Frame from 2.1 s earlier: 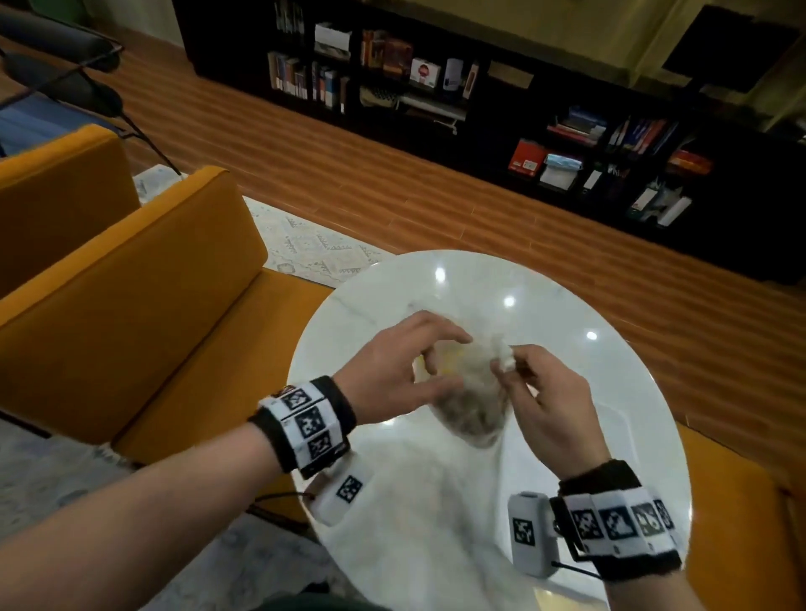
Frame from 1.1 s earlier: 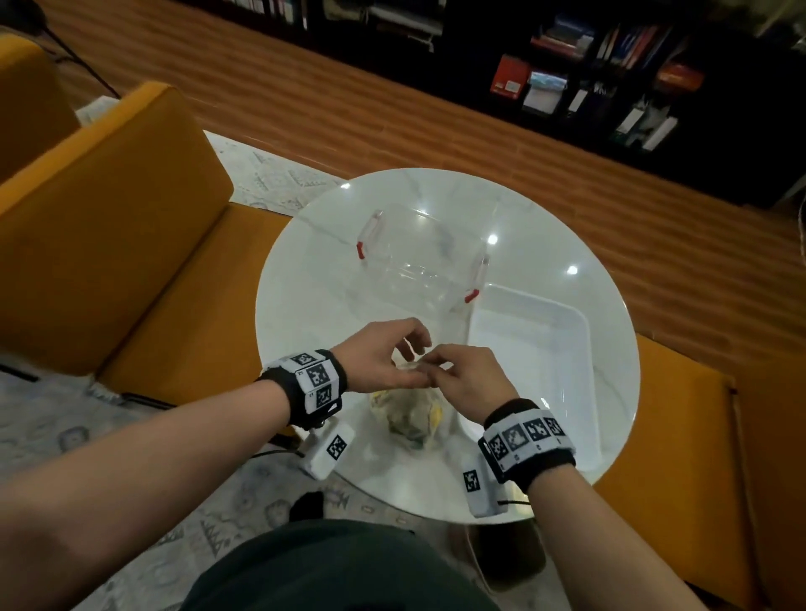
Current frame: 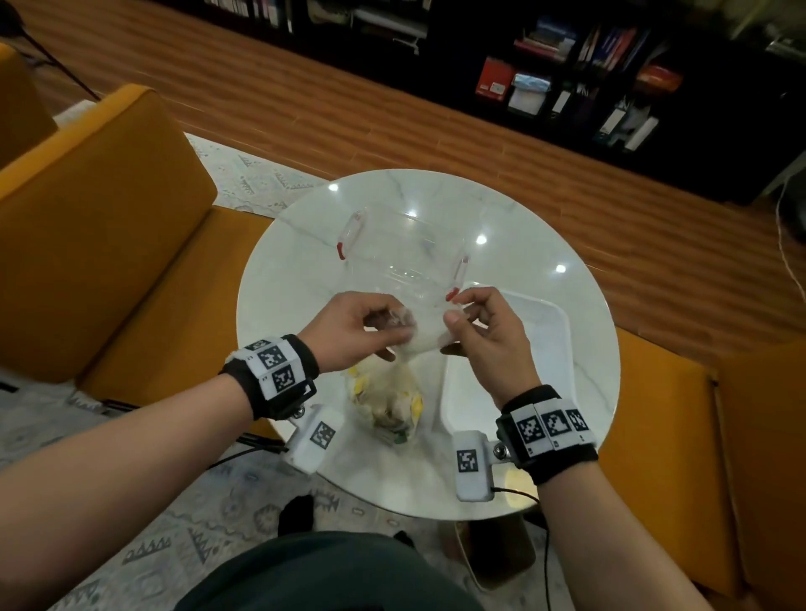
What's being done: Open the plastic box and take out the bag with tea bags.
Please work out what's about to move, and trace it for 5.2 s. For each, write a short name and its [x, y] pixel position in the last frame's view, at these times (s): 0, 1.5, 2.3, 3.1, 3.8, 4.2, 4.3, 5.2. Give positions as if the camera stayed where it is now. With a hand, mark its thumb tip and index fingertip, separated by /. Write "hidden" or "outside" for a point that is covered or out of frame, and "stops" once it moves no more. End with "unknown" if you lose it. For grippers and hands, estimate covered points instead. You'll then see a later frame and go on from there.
clear plastic bag of tea bags: [390, 396] [359, 374] [373, 371] [362, 385] [372, 374] [385, 372] stops
left hand: [406, 331]/[407, 328] [344, 287]/[354, 273] [378, 279]/[354, 308] [348, 347]/[359, 358] [330, 326]/[364, 316] [331, 313]/[344, 311] [331, 312]/[348, 303] [360, 310]/[360, 309]
right hand: [448, 316]/[452, 308] [392, 336]/[408, 322] [408, 331]/[407, 320] [431, 356]/[404, 351] [420, 364]/[396, 317] [447, 359]/[433, 349] [445, 353]/[420, 340] [444, 339]/[430, 325]

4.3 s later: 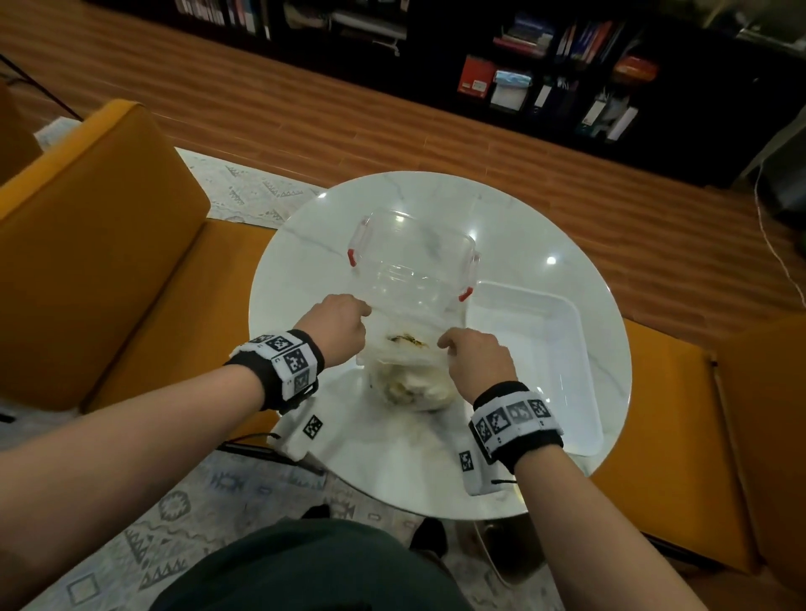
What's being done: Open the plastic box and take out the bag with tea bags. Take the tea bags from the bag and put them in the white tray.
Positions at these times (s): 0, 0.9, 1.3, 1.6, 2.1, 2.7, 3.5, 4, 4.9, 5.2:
clear plastic bag of tea bags: [411, 372] [410, 373] [412, 378] [403, 380] [398, 370] [399, 360] [371, 355] [381, 361] [367, 360] [367, 360]
bunch of tea bags with yellow tags: hidden hidden hidden hidden hidden hidden hidden hidden [392, 320] [376, 315]
left hand: [351, 320]/[365, 310] [380, 316]/[380, 316] [371, 364]/[388, 342] [386, 398]/[382, 334] [361, 394]/[358, 345] [347, 357]/[380, 325] [350, 378]/[345, 349] [370, 366]/[368, 348] [386, 308]/[407, 323] [373, 267]/[407, 300]
right hand: [468, 354]/[440, 342] [464, 340]/[449, 327] [447, 362]/[432, 328] [429, 385]/[412, 382] [443, 384]/[433, 339] [443, 378]/[435, 332] [399, 362]/[388, 343] [397, 347]/[397, 352] [413, 318]/[407, 314] [384, 323]/[378, 315]

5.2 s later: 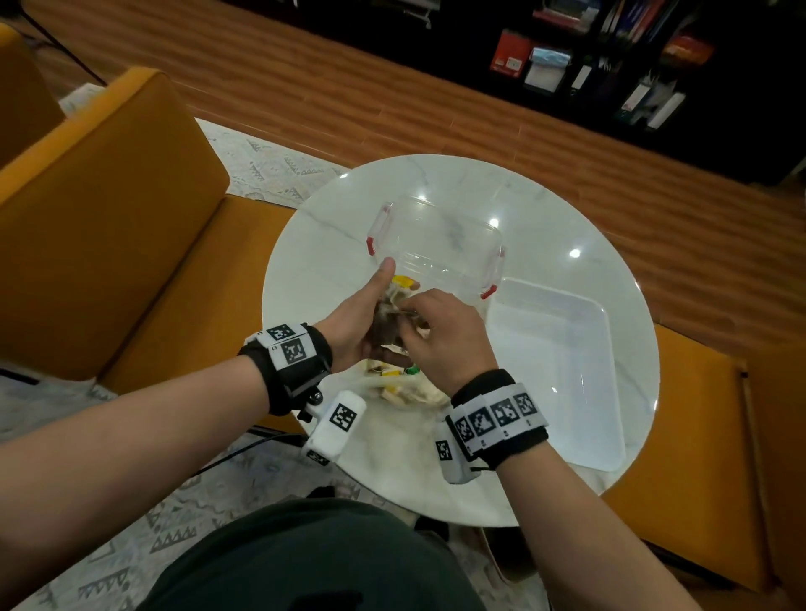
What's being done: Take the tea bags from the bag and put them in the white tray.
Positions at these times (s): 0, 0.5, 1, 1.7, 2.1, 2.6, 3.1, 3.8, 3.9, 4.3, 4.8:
bunch of tea bags with yellow tags: [394, 311] [373, 305] [368, 293] [374, 293] [362, 285] [370, 269] [414, 331] [462, 335] [470, 333] [502, 334] [504, 345]
beige tea bag: hidden hidden hidden hidden hidden [429, 324] [440, 270] [495, 301] [503, 304] [541, 319] [581, 308]
left hand: [394, 261]/[428, 297] [385, 289]/[386, 298] [374, 278]/[396, 272] [382, 278]/[403, 272] [371, 272]/[393, 261] [375, 256]/[399, 243] [427, 315]/[435, 327] [499, 309]/[514, 320] [505, 305]/[514, 319] [541, 304]/[538, 311] [532, 325]/[531, 322]
right hand: [403, 321]/[396, 311] [424, 333]/[420, 332] [390, 382]/[385, 354] [391, 355]/[382, 348] [412, 351]/[401, 346] [443, 331]/[441, 328] [463, 285]/[465, 277] [502, 314]/[508, 311] [508, 315]/[515, 317] [543, 322]/[542, 328] [606, 309]/[601, 309]

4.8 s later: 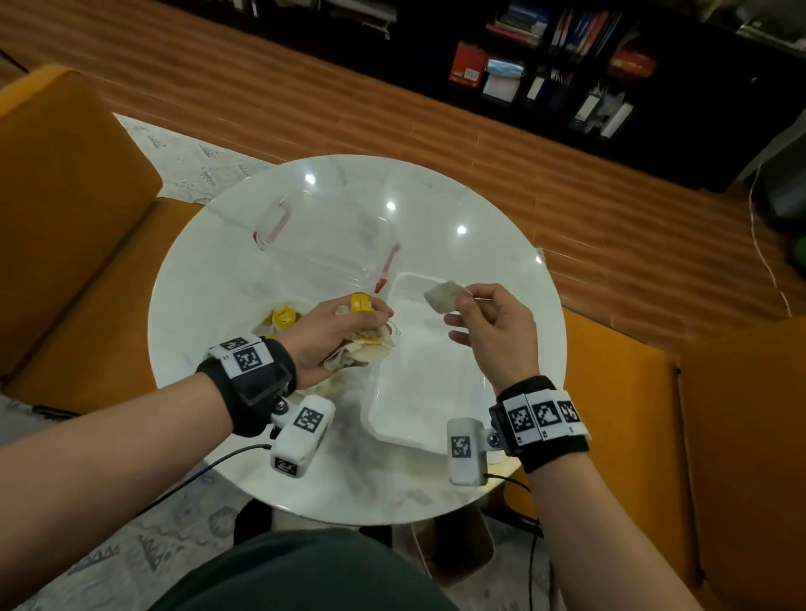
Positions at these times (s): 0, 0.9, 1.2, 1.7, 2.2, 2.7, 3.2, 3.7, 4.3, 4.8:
bunch of tea bags with yellow tags: [361, 335] [316, 330] [310, 316] [315, 304] [360, 308] [379, 307] [383, 308] [384, 307] [381, 293] [363, 290]
beige tea bag: [443, 297] [404, 297] stops
beige tea bag with yellow tag: hidden hidden hidden hidden hidden [415, 298] [420, 301] [436, 316] [450, 329] [470, 311]
left hand: [387, 314]/[391, 311] [340, 314]/[338, 312] [339, 300]/[335, 301] [336, 297]/[343, 293] [391, 287]/[393, 291] [413, 314]/[415, 291] [408, 318]/[417, 287] [412, 314]/[418, 285] [410, 287]/[415, 263] [388, 286]/[395, 260]
right hand: [466, 297]/[462, 297] [404, 293]/[405, 295] [402, 305]/[419, 300] [415, 300]/[426, 294] [385, 322]/[387, 278] [428, 308]/[420, 290] [424, 304]/[434, 297] [430, 314]/[439, 309] [438, 334]/[439, 317] [461, 304]/[468, 291]

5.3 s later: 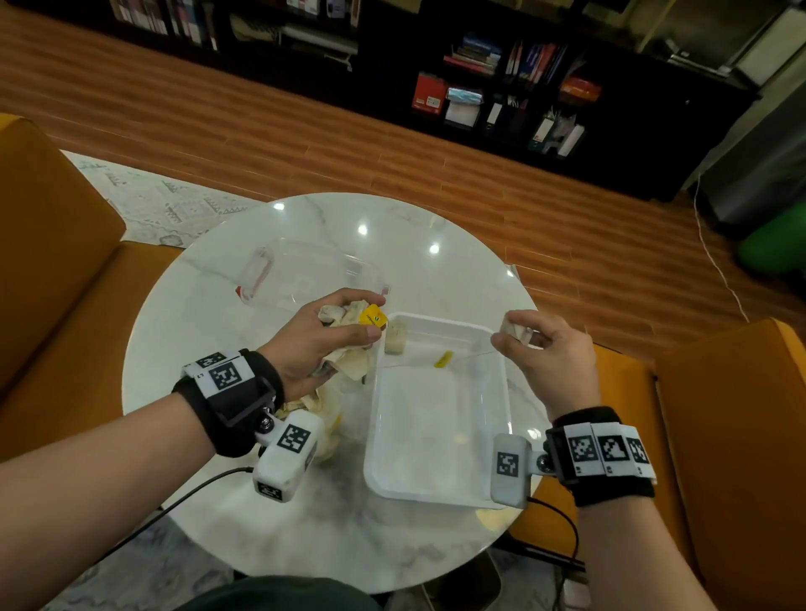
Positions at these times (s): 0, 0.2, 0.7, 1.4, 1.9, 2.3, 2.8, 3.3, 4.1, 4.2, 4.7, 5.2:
bunch of tea bags with yellow tags: [351, 338] [349, 337] [346, 334] [322, 336] [305, 334] [306, 334] [303, 339] [324, 328] [373, 347] [370, 342] [321, 334] [299, 341]
beige tea bag with yellow tag: [515, 330] [511, 332] [481, 346] [408, 342] [397, 344] [395, 349] [394, 350] hidden hidden hidden [394, 345] [394, 345]
beige tea bag with yellow tag: hidden hidden hidden hidden hidden hidden hidden hidden [416, 372] [423, 354] [408, 343] [395, 360]
left hand: [378, 333]/[385, 303] [375, 331]/[382, 300] [374, 328]/[378, 299] [352, 328]/[354, 297] [341, 326]/[337, 292] [334, 324]/[336, 293] [332, 329]/[334, 300] [352, 310]/[351, 288] [404, 344]/[407, 321] [399, 339]/[402, 316] [356, 322]/[355, 303] [333, 330]/[332, 309]
right hand: [500, 335]/[508, 316] [506, 354]/[500, 324] [493, 351]/[474, 349] [408, 333]/[408, 337] [405, 339]/[398, 341] [406, 340]/[397, 340] [397, 345]/[401, 346] [362, 360]/[366, 332] [437, 357]/[438, 349] [445, 351]/[441, 340] [424, 334]/[414, 332] [399, 346]/[392, 347]

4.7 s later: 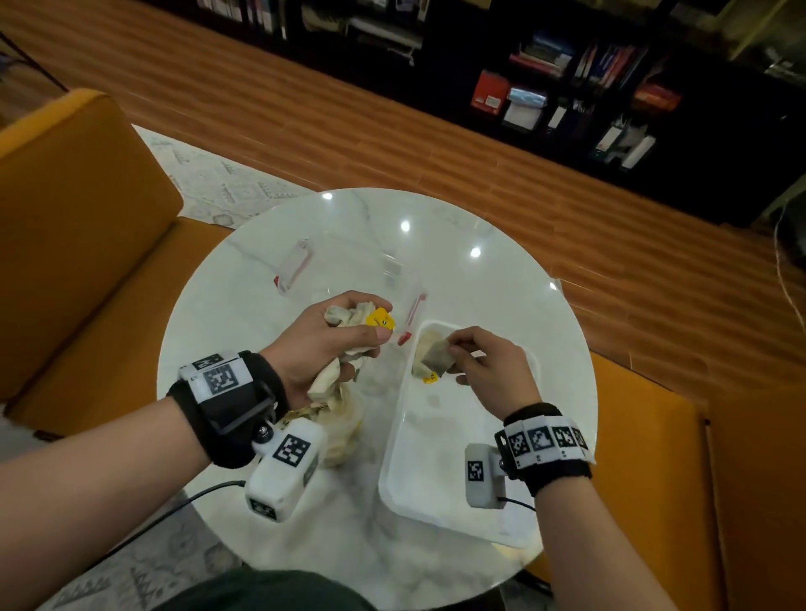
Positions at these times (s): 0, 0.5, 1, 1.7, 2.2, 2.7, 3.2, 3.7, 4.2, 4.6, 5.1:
bunch of tea bags with yellow tags: [351, 339] [328, 343] [337, 337] [330, 344] [333, 344] [334, 344] [328, 345] [335, 344] [340, 349] stops
beige tea bag with yellow tag: [440, 357] [423, 369] [422, 372] [419, 395] [419, 396] [422, 394] [424, 400] [415, 403] [426, 368] [425, 361] [426, 368]
left hand: [388, 331]/[390, 310] [364, 337]/[365, 313] [375, 334]/[377, 309] [365, 340]/[367, 317] [369, 342]/[370, 317] [370, 341]/[372, 317] [364, 341]/[366, 317] [370, 338]/[371, 317] [376, 344]/[377, 321] stops
right hand: [457, 350]/[448, 346] [429, 356]/[422, 356] [426, 366]/[424, 364] [440, 385]/[446, 362] [422, 413]/[417, 390] [429, 383]/[425, 382] [426, 401]/[424, 401] [427, 419]/[428, 416] [437, 363]/[428, 366] [439, 345]/[435, 346] [438, 367]/[432, 363]

